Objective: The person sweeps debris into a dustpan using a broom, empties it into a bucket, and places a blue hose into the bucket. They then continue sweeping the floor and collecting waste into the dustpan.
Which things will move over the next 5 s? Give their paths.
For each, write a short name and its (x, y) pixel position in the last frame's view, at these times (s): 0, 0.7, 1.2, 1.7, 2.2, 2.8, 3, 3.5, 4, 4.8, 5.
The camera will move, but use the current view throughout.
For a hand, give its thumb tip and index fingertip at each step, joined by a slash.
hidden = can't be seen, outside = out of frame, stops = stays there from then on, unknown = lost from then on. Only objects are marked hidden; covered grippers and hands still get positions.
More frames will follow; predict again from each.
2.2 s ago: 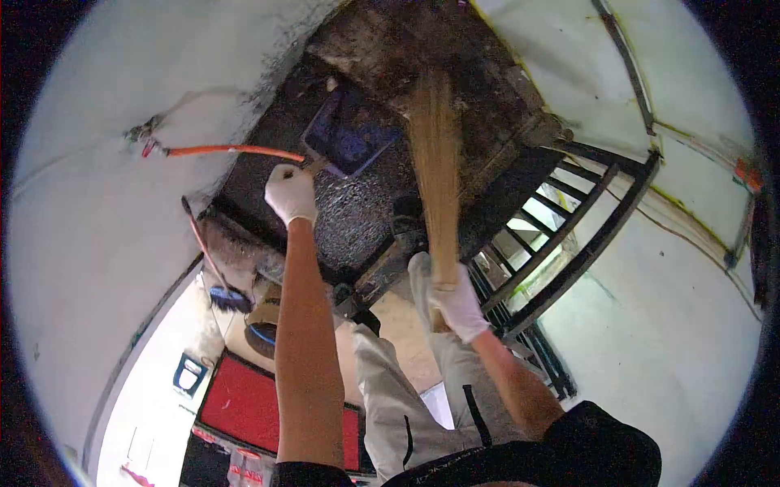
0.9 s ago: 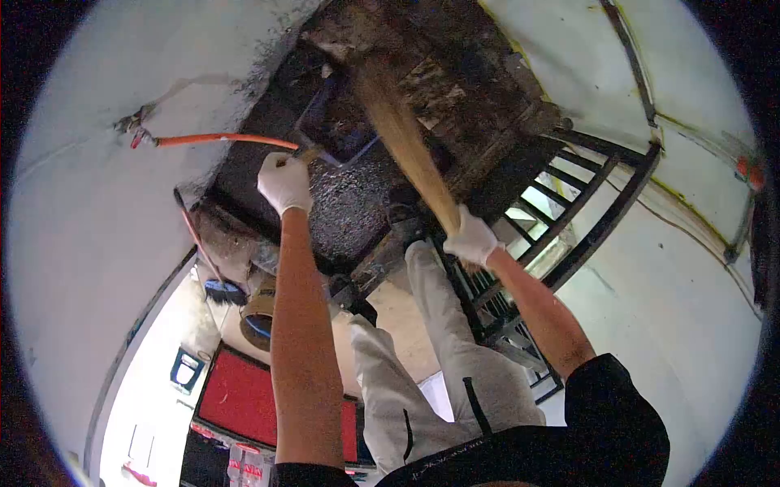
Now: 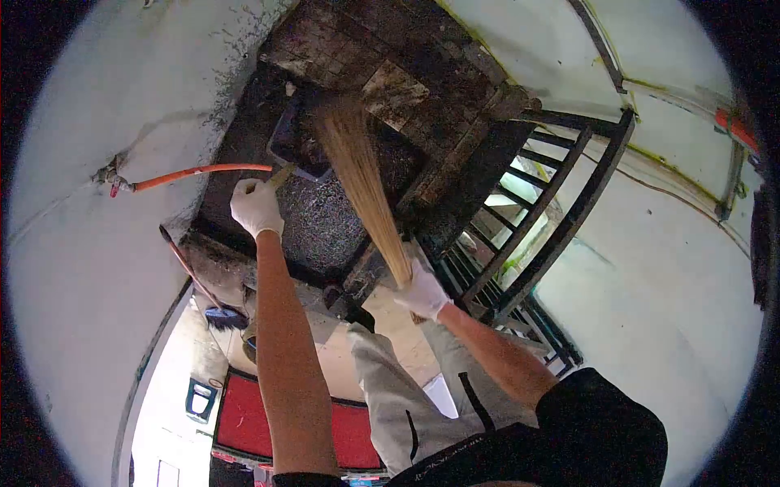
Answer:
straw stick broom: (369, 205) (418, 195) (385, 143) (357, 199) (397, 13) (414, 55) (413, 14) (440, 61) (381, 59) (462, 52) (434, 108)
right hand: (398, 289)/(413, 263) (403, 272)/(417, 254) (405, 244)/(417, 216) (427, 297)/(434, 272) (418, 54)/(426, 46) (458, 140)/(468, 110) (437, 58)/(451, 34) (499, 133)/(502, 110) (433, 108)/(431, 92) (487, 111)/(499, 97) (468, 186)/(476, 167)

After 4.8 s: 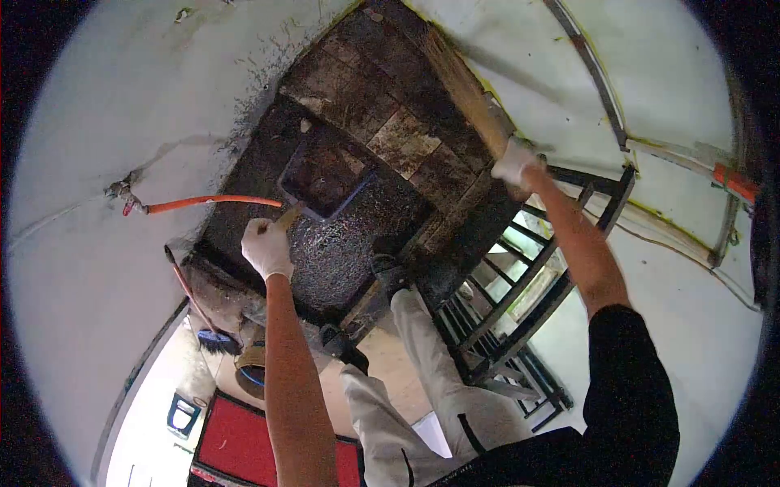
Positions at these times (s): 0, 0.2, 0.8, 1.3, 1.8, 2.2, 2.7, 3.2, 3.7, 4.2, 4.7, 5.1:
straw stick broom: (478, 110) (448, 166) (471, 150) (494, 154) (455, 201) (434, 186) (448, 209) (399, 242) (497, 193) (506, 233) (467, 252) (476, 228)
blue dustpan with wooden handle: (323, 178) (322, 178) (326, 183) (327, 185) (325, 186) (332, 184) (352, 181) (356, 179) (354, 181) (345, 182) (342, 186) (342, 191)
left hand: (270, 225)/(271, 223) (273, 225)/(274, 222) (272, 228)/(272, 225) (275, 230)/(274, 226) (274, 232)/(274, 228) (273, 226)/(273, 222) (273, 224)/(273, 221) (275, 223)/(275, 219) (274, 219)/(276, 216) (271, 223)/(273, 219) (276, 221)/(276, 216) (290, 227)/(289, 219)
right hand: (497, 170)/(509, 157) (474, 245)/(482, 226) (482, 223)/(487, 210) (489, 233)/(499, 222) (466, 292)/(475, 276) (446, 264)/(462, 245) (476, 301)/(483, 279) (450, 322)/(451, 298) (479, 272)/(492, 259) (493, 319)/(510, 299) (457, 336)/(470, 319) (458, 295)/(462, 294)

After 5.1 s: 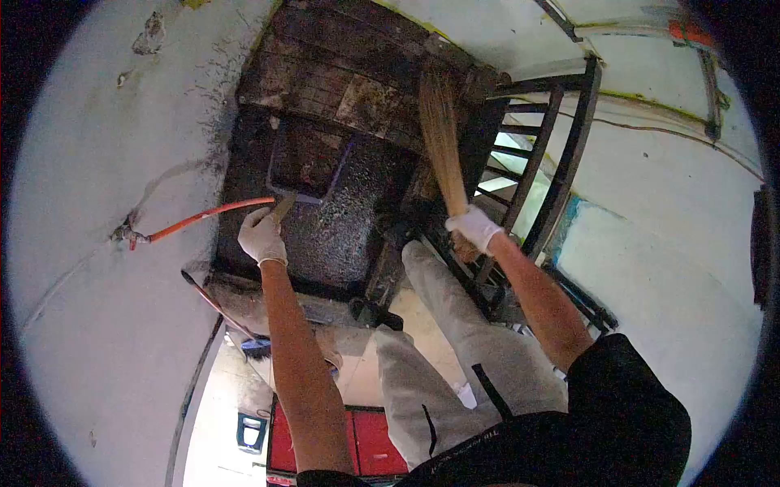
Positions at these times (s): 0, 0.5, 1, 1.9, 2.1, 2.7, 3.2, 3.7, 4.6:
straw stick broom: (446, 158) (477, 153) (448, 195) (455, 156) (414, 202) (399, 193) (408, 173) (384, 222) (385, 156)
blue dustpan with wooden handle: (307, 164) (329, 171) (328, 175) (327, 172) (325, 173) (319, 179) (322, 173) (308, 177) (291, 190)
left hand: (271, 211)/(268, 205) (297, 228)/(297, 222) (295, 233)/(294, 228) (297, 221)/(295, 220) (297, 225)/(298, 220) (295, 226)/(296, 219) (297, 224)/(297, 222) (293, 229)/(294, 223) (291, 228)/(291, 222)
right hand: (448, 228)/(454, 226) (474, 218)/(479, 211) (464, 284)/(471, 263) (451, 214)/(457, 208) (423, 277)/(429, 260) (423, 261)/(432, 243) (442, 261)/(454, 238) (436, 299)/(446, 278) (462, 232)/(466, 201)

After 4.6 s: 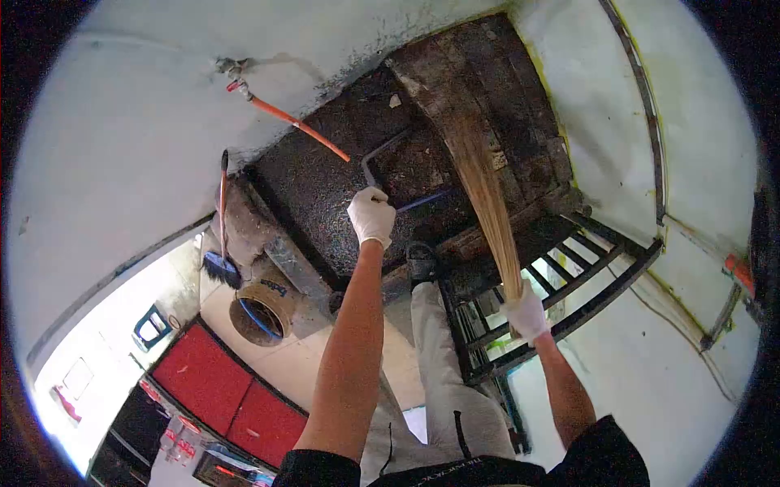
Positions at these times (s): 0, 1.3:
straw stick broom: (490, 207) (495, 225)
right hand: (506, 304)/(520, 283) (489, 289)/(499, 280)

